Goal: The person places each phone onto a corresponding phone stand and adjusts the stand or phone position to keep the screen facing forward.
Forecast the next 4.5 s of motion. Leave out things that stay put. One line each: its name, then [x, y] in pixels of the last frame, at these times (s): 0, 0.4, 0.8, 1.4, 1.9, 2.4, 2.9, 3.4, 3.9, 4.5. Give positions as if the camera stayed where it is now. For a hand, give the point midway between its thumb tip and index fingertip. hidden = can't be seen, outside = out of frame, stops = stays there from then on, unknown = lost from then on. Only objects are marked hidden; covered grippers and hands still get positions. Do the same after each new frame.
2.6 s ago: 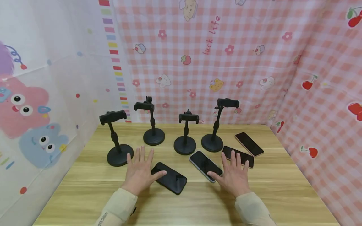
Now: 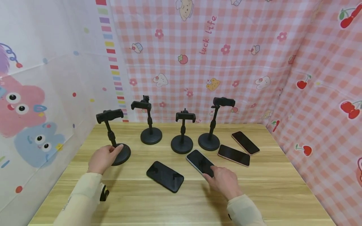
black phone stand with round base: [113, 138] [113, 138] [112, 138] [112, 138] [120, 142] [129, 146] [137, 149] [147, 153] [152, 155] [152, 155]
black smartphone: [165, 176] [165, 176] [165, 176] [165, 176] [165, 176] [165, 176] [165, 176] [176, 181] [180, 183] [180, 182]
left hand: [122, 149] [112, 135] [116, 134] [117, 135] [123, 139] [133, 142] [142, 145] [150, 149] [155, 150] [155, 150]

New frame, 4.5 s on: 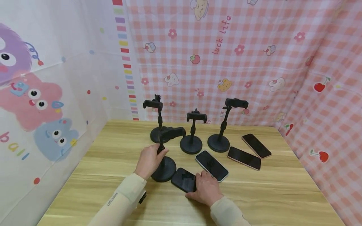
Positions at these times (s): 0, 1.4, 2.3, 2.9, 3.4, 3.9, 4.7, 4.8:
black smartphone: [189, 183] [189, 169] [185, 161] [180, 153] [179, 147] [180, 142] [175, 135] [175, 135]
left hand: [165, 150] [166, 148] [163, 145] [155, 135] [156, 132] [166, 137] stops
right hand: [191, 183] [191, 170] [183, 164] [177, 154] [176, 147] [177, 143] [174, 137] [174, 137]

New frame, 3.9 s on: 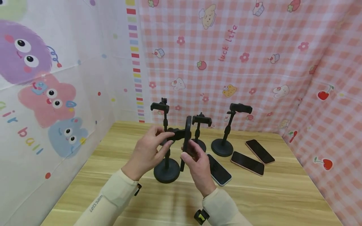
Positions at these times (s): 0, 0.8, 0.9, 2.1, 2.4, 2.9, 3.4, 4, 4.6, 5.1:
black smartphone: [186, 143] [181, 136] [181, 136] [182, 135] [182, 135] [181, 136] [179, 135] [178, 135] [177, 135] [174, 136]
right hand: [183, 144] [180, 138] [180, 138] [181, 138] [181, 138] [180, 138] [178, 138] [177, 138] [176, 139] [183, 130]

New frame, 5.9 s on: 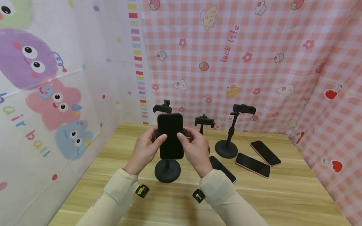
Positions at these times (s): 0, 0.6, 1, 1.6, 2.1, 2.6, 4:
left hand: [167, 131] [166, 132] [166, 132] [167, 133] [171, 134] [161, 135] [185, 179]
right hand: [179, 130] [179, 131] [179, 131] [180, 131] [183, 132] [188, 134] [217, 171]

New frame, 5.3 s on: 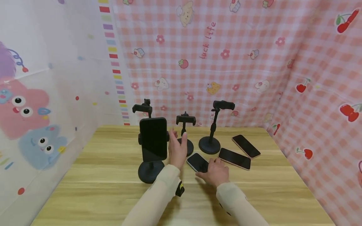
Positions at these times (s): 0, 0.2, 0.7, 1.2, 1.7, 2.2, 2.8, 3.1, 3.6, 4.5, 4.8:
short black phone stand with round base: [184, 133] [184, 133] [185, 137] [189, 145] [192, 150] [192, 150] [192, 151] [192, 153] stops
smartphone with light blue case: [202, 166] [202, 166] [204, 166] [209, 172] [214, 177] [218, 161] [207, 143] [201, 137] stops
left hand: [179, 129] [176, 118] [186, 120] [188, 126] [192, 129] [193, 128] [194, 134] [195, 136] [196, 136] [196, 138] [190, 132]
right hand: [202, 164] [201, 165] [205, 166] [207, 173] [214, 179] [214, 160] [202, 145] [197, 141] stops

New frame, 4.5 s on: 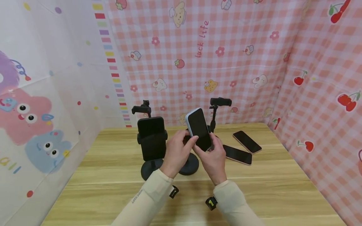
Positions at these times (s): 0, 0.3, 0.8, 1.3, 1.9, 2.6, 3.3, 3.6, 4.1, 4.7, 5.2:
short black phone stand with round base: [189, 153] [190, 153] [191, 151] [191, 149] [187, 146] stops
smartphone with light blue case: [199, 131] [198, 132] [195, 131] [192, 130] [187, 128] stops
left hand: [194, 136] [187, 130] [186, 132] [182, 128] [177, 126] [181, 151] [188, 175] [184, 178] [176, 181] [128, 152] [139, 105]
right hand: [200, 137] [198, 137] [202, 129] [198, 129] [193, 127] [194, 127] [200, 133] [214, 142] [228, 147] [228, 149] [230, 151]

